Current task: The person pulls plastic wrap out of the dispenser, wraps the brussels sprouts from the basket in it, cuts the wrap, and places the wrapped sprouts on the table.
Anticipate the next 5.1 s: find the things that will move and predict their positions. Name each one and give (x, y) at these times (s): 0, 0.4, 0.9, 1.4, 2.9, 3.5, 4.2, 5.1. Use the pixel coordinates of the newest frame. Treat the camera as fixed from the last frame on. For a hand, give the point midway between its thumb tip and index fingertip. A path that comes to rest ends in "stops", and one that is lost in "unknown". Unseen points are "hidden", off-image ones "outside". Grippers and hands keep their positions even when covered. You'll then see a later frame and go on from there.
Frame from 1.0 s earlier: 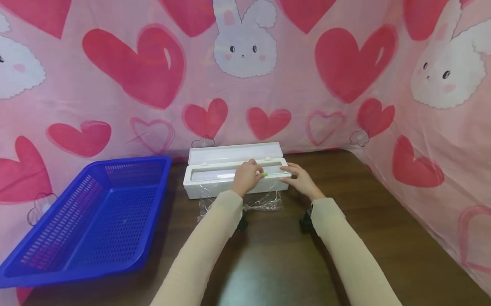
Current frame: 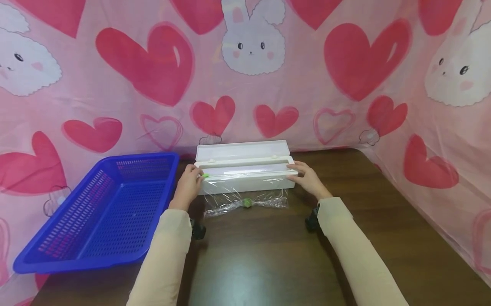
sheet of clear plastic wrap: (245, 196) (245, 196) (245, 196) (245, 196) (237, 191) (237, 192) (242, 199) (244, 205)
left hand: (200, 177) (198, 177) (199, 175) (199, 177) (204, 180) (204, 186) (206, 211) (208, 213)
right hand: (288, 172) (288, 172) (288, 172) (288, 172) (287, 175) (290, 181) (292, 199) (290, 205)

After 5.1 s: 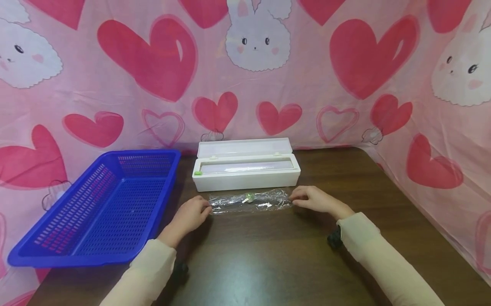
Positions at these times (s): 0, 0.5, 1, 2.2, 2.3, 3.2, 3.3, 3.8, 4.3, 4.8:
brussels sprout: (250, 197) (250, 197) (250, 197) (251, 202) (250, 201) (251, 207) (250, 207) (249, 209) (250, 213) (252, 218)
sheet of clear plastic wrap: (250, 202) (257, 202) (250, 200) (251, 202) (250, 201) (251, 207) (251, 207) (249, 209) (256, 219) (252, 218)
left hand: (210, 210) (237, 195) (248, 198) (248, 205) (247, 206) (244, 211) (243, 211) (244, 215) (247, 209) (246, 219)
right hand: (292, 203) (275, 189) (252, 197) (254, 204) (254, 205) (257, 214) (257, 214) (256, 215) (255, 223) (256, 226)

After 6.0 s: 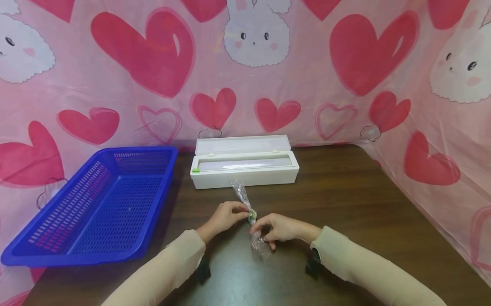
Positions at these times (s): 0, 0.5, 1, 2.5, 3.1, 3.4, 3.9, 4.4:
sheet of clear plastic wrap: (252, 217) (252, 216) (251, 214) (248, 201) stops
left hand: (249, 215) (249, 215) (249, 215) (250, 214) (245, 213) (248, 209) (246, 204) (244, 203)
right hand: (259, 240) (256, 240) (257, 235) (249, 208) (249, 211) (249, 213) (249, 213) (249, 217)

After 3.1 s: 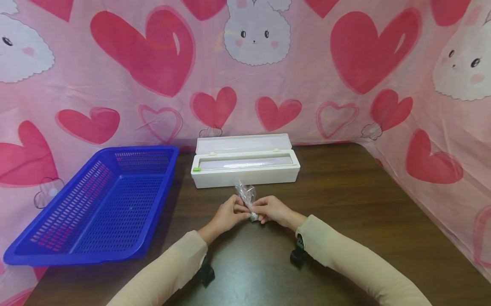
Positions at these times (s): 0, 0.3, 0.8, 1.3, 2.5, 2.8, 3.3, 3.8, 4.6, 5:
brussels sprout: (254, 216) (254, 217) (252, 216) (250, 217) (253, 211) (254, 210) (251, 208) stops
left hand: (246, 212) (249, 209) (247, 204) (245, 203) (250, 209) (252, 210) (248, 206) stops

